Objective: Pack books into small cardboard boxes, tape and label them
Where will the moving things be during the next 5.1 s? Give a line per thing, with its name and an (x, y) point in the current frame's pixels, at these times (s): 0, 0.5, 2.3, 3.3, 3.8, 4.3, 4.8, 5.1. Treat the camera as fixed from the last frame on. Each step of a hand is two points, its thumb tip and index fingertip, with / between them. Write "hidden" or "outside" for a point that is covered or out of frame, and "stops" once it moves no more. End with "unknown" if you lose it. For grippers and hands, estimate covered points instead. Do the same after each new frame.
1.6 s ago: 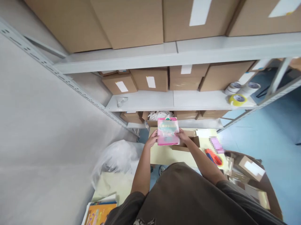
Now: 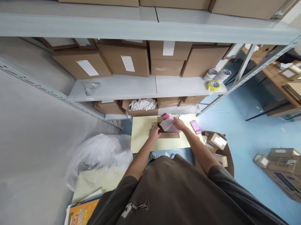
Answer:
pink plastic-wrapped book: (168, 123) (162, 127) (163, 128) (172, 129) stops
right hand: (173, 123)/(173, 121) (167, 130)/(167, 125) (165, 132)/(165, 128) (180, 132)/(179, 133) (180, 130)/(179, 130) unknown

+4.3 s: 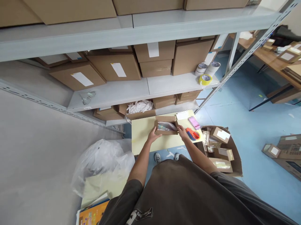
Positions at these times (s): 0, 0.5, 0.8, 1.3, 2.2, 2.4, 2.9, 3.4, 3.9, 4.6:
orange and blue tape dispenser: (192, 134) (192, 134) (192, 134) (192, 134) (192, 134) (192, 134) (193, 132) (193, 131) (191, 126) (168, 127)

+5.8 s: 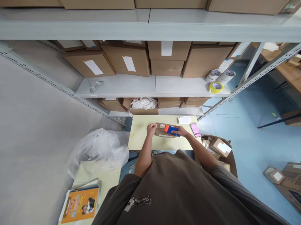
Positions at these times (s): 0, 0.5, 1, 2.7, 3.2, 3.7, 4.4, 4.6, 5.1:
small cardboard box: (162, 131) (162, 131) (162, 131) (156, 129) (154, 131) (182, 134) (165, 128) (163, 131) (173, 133)
orange and blue tape dispenser: (171, 130) (169, 129) (169, 129) (170, 127) (161, 127) (194, 135) (174, 129) (165, 128) (174, 132)
left hand: (156, 125)/(158, 127) (150, 127)/(151, 127) (155, 128)/(153, 126) (151, 137)/(149, 123) (155, 136)/(157, 122) (177, 138)/(181, 125) (159, 135)/(160, 119) (158, 136)/(162, 121) (169, 141)/(170, 126)
right hand: (171, 132)/(175, 132) (167, 132)/(172, 131) (167, 131)/(172, 131) (168, 128)/(174, 129) (158, 129)/(165, 127) (191, 134)/(197, 136) (171, 128)/(177, 130) (163, 129)/(169, 129) (171, 133)/(177, 132)

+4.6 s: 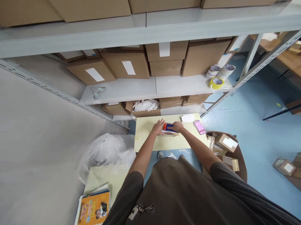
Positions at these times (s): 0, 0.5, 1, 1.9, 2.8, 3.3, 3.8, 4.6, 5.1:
small cardboard box: (167, 131) (177, 133) (180, 131) (163, 128) (160, 131) (159, 130) (163, 131) (168, 124) (167, 126)
orange and blue tape dispenser: (169, 128) (179, 131) (205, 132) (176, 125) (178, 128) (184, 134) stops
left hand: (164, 136)/(166, 121) (174, 140)/(174, 125) (175, 139)/(175, 125) (157, 137)/(154, 123) (158, 137)/(158, 123) (158, 137)/(156, 123) (163, 128)/(154, 121) (166, 133)/(163, 127) (181, 120)/(179, 116)
right hand: (167, 128)/(173, 128) (176, 132)/(182, 130) (203, 133)/(209, 131) (172, 126)/(179, 127) (175, 129)/(181, 127) (180, 134)/(181, 135) (166, 127)/(166, 125) (174, 136)/(174, 130) (190, 126)/(192, 119)

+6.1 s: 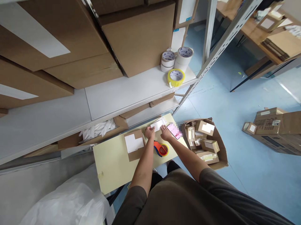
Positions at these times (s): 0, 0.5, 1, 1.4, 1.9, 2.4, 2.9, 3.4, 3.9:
white shipping label: (157, 126) (150, 131) (134, 144) (137, 143) (133, 141) (127, 146) (113, 156) (110, 156) (122, 154)
folded stack of white labels: (159, 124) (160, 127) (150, 137) (154, 135) (157, 127) (158, 128) (160, 126) stops
left hand: (154, 127)/(152, 127) (145, 132)/(144, 136) (127, 144)/(127, 146) (130, 145)/(129, 147) (128, 144)/(127, 146) (130, 152)/(129, 148) (120, 163)/(121, 157) (118, 163)/(120, 157) (128, 161)/(129, 155)
right hand: (162, 136)/(160, 127) (162, 132)/(159, 122) (145, 139)/(147, 137) (148, 137)/(151, 135) (158, 131)/(156, 132) (159, 133)/(156, 129) (119, 160)/(125, 159) (121, 166)/(127, 163) (131, 163)/(136, 161)

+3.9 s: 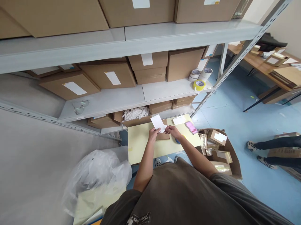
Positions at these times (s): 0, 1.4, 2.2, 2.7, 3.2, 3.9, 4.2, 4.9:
white shipping label: (158, 123) (173, 126) (165, 121) (137, 128) (123, 132) (162, 128) (165, 130) (166, 131)
label backing paper: hidden hidden (184, 123) (149, 121) hidden hidden hidden hidden
left hand: (161, 128)/(160, 128) (174, 127)/(173, 127) (158, 120)/(158, 123) (134, 130)/(136, 131) (122, 136)/(125, 136) (161, 130)/(160, 131) (165, 133)/(164, 137) (163, 135)/(164, 138)
right hand: (165, 128)/(166, 131) (176, 127)/(177, 128) (188, 124)/(189, 123) (149, 121)/(152, 121) unknown

